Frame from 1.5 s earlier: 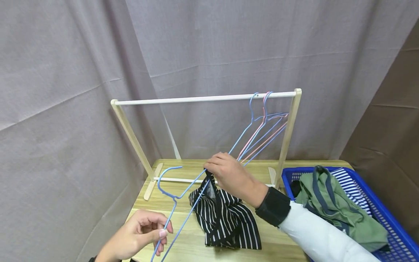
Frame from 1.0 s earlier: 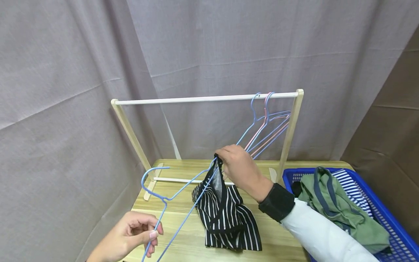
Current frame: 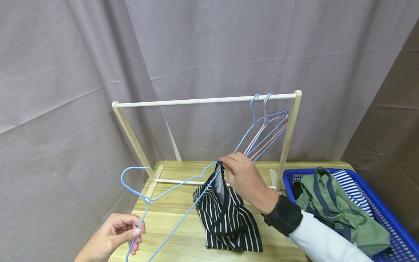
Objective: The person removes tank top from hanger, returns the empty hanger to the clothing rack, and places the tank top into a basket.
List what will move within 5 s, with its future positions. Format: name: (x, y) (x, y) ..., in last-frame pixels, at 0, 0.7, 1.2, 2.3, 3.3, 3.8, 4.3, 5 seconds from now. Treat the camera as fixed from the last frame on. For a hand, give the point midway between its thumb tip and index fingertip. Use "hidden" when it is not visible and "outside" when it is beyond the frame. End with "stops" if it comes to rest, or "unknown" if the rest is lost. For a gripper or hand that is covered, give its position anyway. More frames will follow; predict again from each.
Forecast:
blue wire hanger: (162, 204) (158, 200) (166, 193) (166, 190) (182, 144) (184, 143) (183, 144) (191, 147)
black tank top with white stripes: (225, 214) (226, 220) (223, 219) (221, 220) (222, 220) (222, 221) (223, 220) (227, 223)
left hand: (148, 233) (150, 228) (161, 222) (167, 216) (191, 144) (193, 144) (192, 145) (174, 169)
right hand: (228, 162) (235, 182) (240, 203) (241, 228) (243, 232) (244, 233) (245, 233) (254, 230)

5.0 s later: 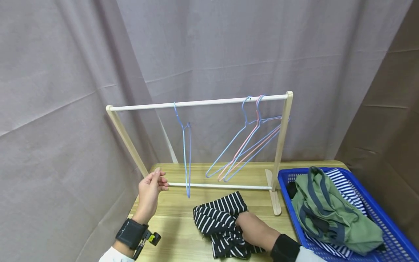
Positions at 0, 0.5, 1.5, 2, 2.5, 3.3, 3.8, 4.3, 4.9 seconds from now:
black tank top with white stripes: (223, 224) (240, 213) (313, 164) (366, 165) (352, 181) (317, 195) (317, 201) stops
left hand: (170, 171) (186, 197) (192, 207) (193, 208) (194, 209) (193, 209) stops
right hand: (250, 230) (260, 204) (350, 155) (399, 150) (385, 166) (327, 197) (327, 214) (330, 215) unknown

